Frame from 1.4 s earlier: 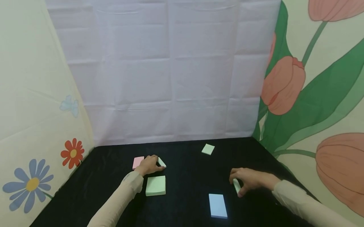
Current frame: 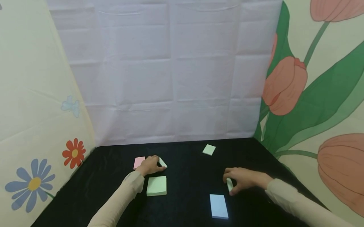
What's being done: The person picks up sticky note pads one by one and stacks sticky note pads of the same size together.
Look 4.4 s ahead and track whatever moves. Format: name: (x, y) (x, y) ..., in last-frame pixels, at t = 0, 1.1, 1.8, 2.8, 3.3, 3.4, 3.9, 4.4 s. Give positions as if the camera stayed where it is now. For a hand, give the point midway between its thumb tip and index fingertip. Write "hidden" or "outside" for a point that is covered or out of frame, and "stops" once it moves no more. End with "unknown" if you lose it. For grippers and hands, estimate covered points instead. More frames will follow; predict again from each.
narrow pale green sticky note pad: (230, 185) (220, 184) (212, 185) (199, 186) (191, 186) (190, 186) (185, 185) (183, 185)
right hand: (235, 190) (224, 188) (216, 188) (204, 190) (196, 190) (194, 190) (191, 190) (188, 189)

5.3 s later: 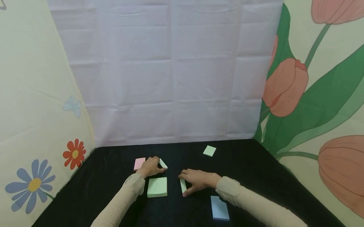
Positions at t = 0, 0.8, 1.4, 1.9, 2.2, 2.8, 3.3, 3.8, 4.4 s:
left hand: (170, 168) (169, 168) (171, 167) (172, 168) (172, 164) (171, 163) (170, 162) (167, 159) (168, 159)

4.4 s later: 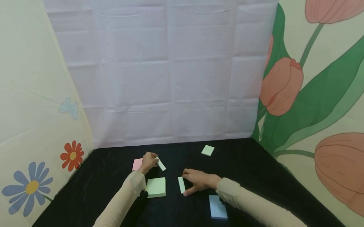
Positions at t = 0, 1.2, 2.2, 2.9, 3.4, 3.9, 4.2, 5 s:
narrow pale green sticky note pad: (161, 164) (160, 163) (163, 166) (170, 170) (175, 173) (179, 176) (179, 177) (180, 180)
left hand: (165, 159) (164, 158) (169, 160) (176, 163) (182, 166) (187, 170) (187, 171) (188, 175)

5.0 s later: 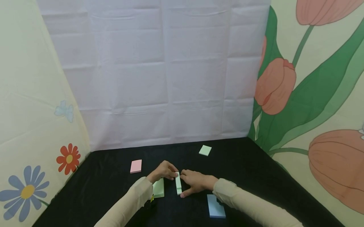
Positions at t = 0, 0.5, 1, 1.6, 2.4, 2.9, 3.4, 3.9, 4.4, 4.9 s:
left hand: (186, 175) (186, 176) (186, 177) (186, 178) (186, 178) (186, 179) (185, 176) (184, 173) (183, 169) (177, 164)

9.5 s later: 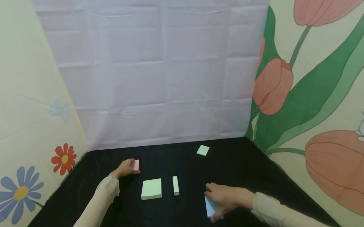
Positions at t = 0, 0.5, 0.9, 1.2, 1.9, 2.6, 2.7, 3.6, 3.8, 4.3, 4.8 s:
blue sticky note pad: (214, 207) (214, 207) (214, 207) (214, 207) (214, 206) (206, 199) (204, 197) (195, 186) stops
right hand: (215, 208) (216, 209) (216, 210) (216, 210) (216, 208) (208, 201) (206, 199) (197, 187) stops

